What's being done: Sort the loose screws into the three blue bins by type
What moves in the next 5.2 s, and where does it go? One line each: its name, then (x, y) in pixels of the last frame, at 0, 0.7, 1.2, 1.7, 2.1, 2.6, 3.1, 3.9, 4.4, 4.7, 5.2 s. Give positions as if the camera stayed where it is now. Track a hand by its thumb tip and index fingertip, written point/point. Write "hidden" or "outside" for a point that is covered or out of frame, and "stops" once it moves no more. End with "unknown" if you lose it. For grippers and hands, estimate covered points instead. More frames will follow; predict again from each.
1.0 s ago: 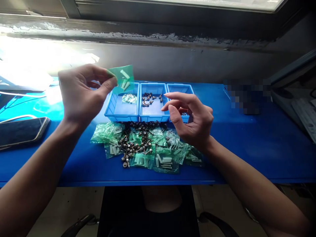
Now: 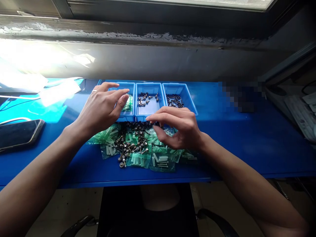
green bag of screws and wall plugs: hidden hidden (145, 110) (159, 136) (159, 136) (158, 119) (148, 109) (149, 113) (150, 107) (157, 109) (126, 93)
left hand: (129, 99)/(131, 94) (111, 79)/(119, 94) (128, 97)/(133, 78) (138, 109)/(144, 109) (141, 116)/(141, 112) (149, 124)/(159, 108) (146, 115)/(144, 105) (138, 111)/(152, 107) (147, 112)/(147, 116) (141, 108)/(148, 110) (125, 94)/(119, 90)
right hand: (155, 126)/(146, 122) (111, 164)/(106, 146) (159, 110)/(147, 107) (148, 139)/(143, 126) (162, 141)/(151, 128) (171, 116)/(163, 116) (162, 114)/(158, 88) (158, 114)/(162, 96) (160, 118)/(160, 88) (159, 114)/(154, 107) (163, 110)/(156, 101)

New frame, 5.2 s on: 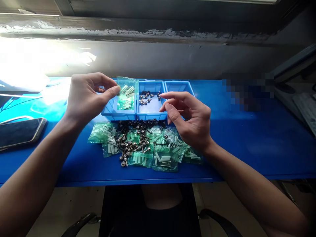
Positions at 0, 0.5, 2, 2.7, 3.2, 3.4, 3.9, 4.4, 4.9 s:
green bag of screws and wall plugs: (127, 91) (127, 97) stops
thin black screw: hidden hidden hidden hidden (161, 110) (156, 116) (157, 119) (156, 117) (154, 118)
left hand: (126, 92)/(120, 88) (123, 101)/(127, 94) (125, 92)/(124, 83) (125, 93)/(127, 98) (144, 114)/(140, 113) (153, 122)/(154, 114) (154, 119)/(158, 117) (150, 116)/(153, 115) (148, 119)/(152, 120)
right hand: (166, 108)/(159, 98) (162, 115)/(154, 116) (160, 120)/(151, 121) (156, 120)/(145, 117) (160, 110)/(161, 95) (157, 115)/(158, 93) (153, 123)/(163, 90) (153, 124)/(159, 119) (158, 120)/(158, 117)

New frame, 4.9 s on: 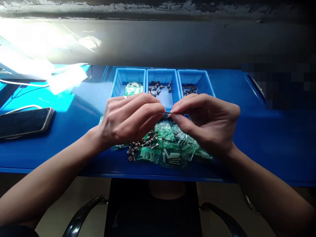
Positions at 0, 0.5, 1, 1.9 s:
thin black screw: (167, 113) (170, 105) hidden hidden
left hand: (159, 114)/(164, 115) (159, 111)/(163, 100) (137, 96)/(143, 91) (146, 109)/(151, 99)
right hand: (171, 115)/(174, 112) (174, 108)/(174, 103) (178, 119)/(172, 114) (179, 96)/(176, 86)

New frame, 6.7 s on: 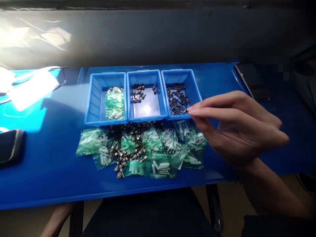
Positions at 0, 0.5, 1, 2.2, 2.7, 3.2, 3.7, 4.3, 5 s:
green bag of screws and wall plugs: (162, 169) (162, 169) (162, 169) (162, 169) (162, 169) (162, 169) (152, 154) (131, 124) (152, 151)
thin black screw: (187, 111) (207, 94) (190, 81) hidden hidden hidden hidden hidden hidden
right hand: (195, 113)/(191, 112) (209, 97)/(208, 96) (196, 93)/(187, 92) (168, 170)/(161, 150) (170, 152)/(164, 139) (163, 150)/(152, 142) (161, 156)/(143, 144) (162, 121)/(156, 105) (167, 122)/(166, 117)

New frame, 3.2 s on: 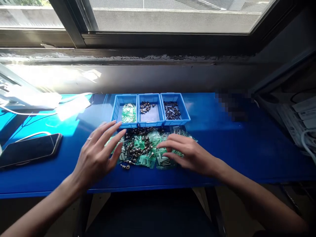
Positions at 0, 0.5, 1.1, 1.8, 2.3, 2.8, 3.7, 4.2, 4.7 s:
green bag of screws and wall plugs: (164, 160) (158, 144) (150, 123) (160, 136) (120, 100) (127, 108) stops
left hand: (124, 142)/(131, 129) (139, 123)/(145, 120) (145, 128)/(147, 128) (149, 136)/(157, 130) (118, 102)/(117, 91) (132, 118)/(130, 108) (138, 124)/(140, 117) (139, 126)/(141, 124) (139, 127)/(144, 120)
right hand: (164, 151)/(156, 144) (163, 159)/(149, 147) (163, 126)/(160, 117) (166, 127)/(166, 124) (160, 135)/(155, 128) (155, 143)/(151, 145) (144, 153)/(139, 154) (155, 139)/(153, 137) (152, 147)/(146, 147)

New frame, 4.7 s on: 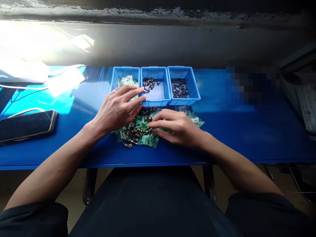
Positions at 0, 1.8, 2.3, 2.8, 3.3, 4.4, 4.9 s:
round-headed metal screw: hidden hidden hidden hidden (155, 118) (158, 115) (160, 80)
left hand: (142, 105)/(147, 98) (137, 164)/(135, 159) (125, 161)/(128, 163) (113, 167)/(124, 159) (144, 101)/(146, 97) (159, 119)/(156, 112) (144, 104)/(148, 102)
right hand: (155, 127)/(149, 127) (156, 122)/(149, 126) (158, 123)/(150, 126) (153, 133)/(148, 132) (160, 121)/(153, 118) (161, 119)/(159, 115) (172, 100)/(170, 80)

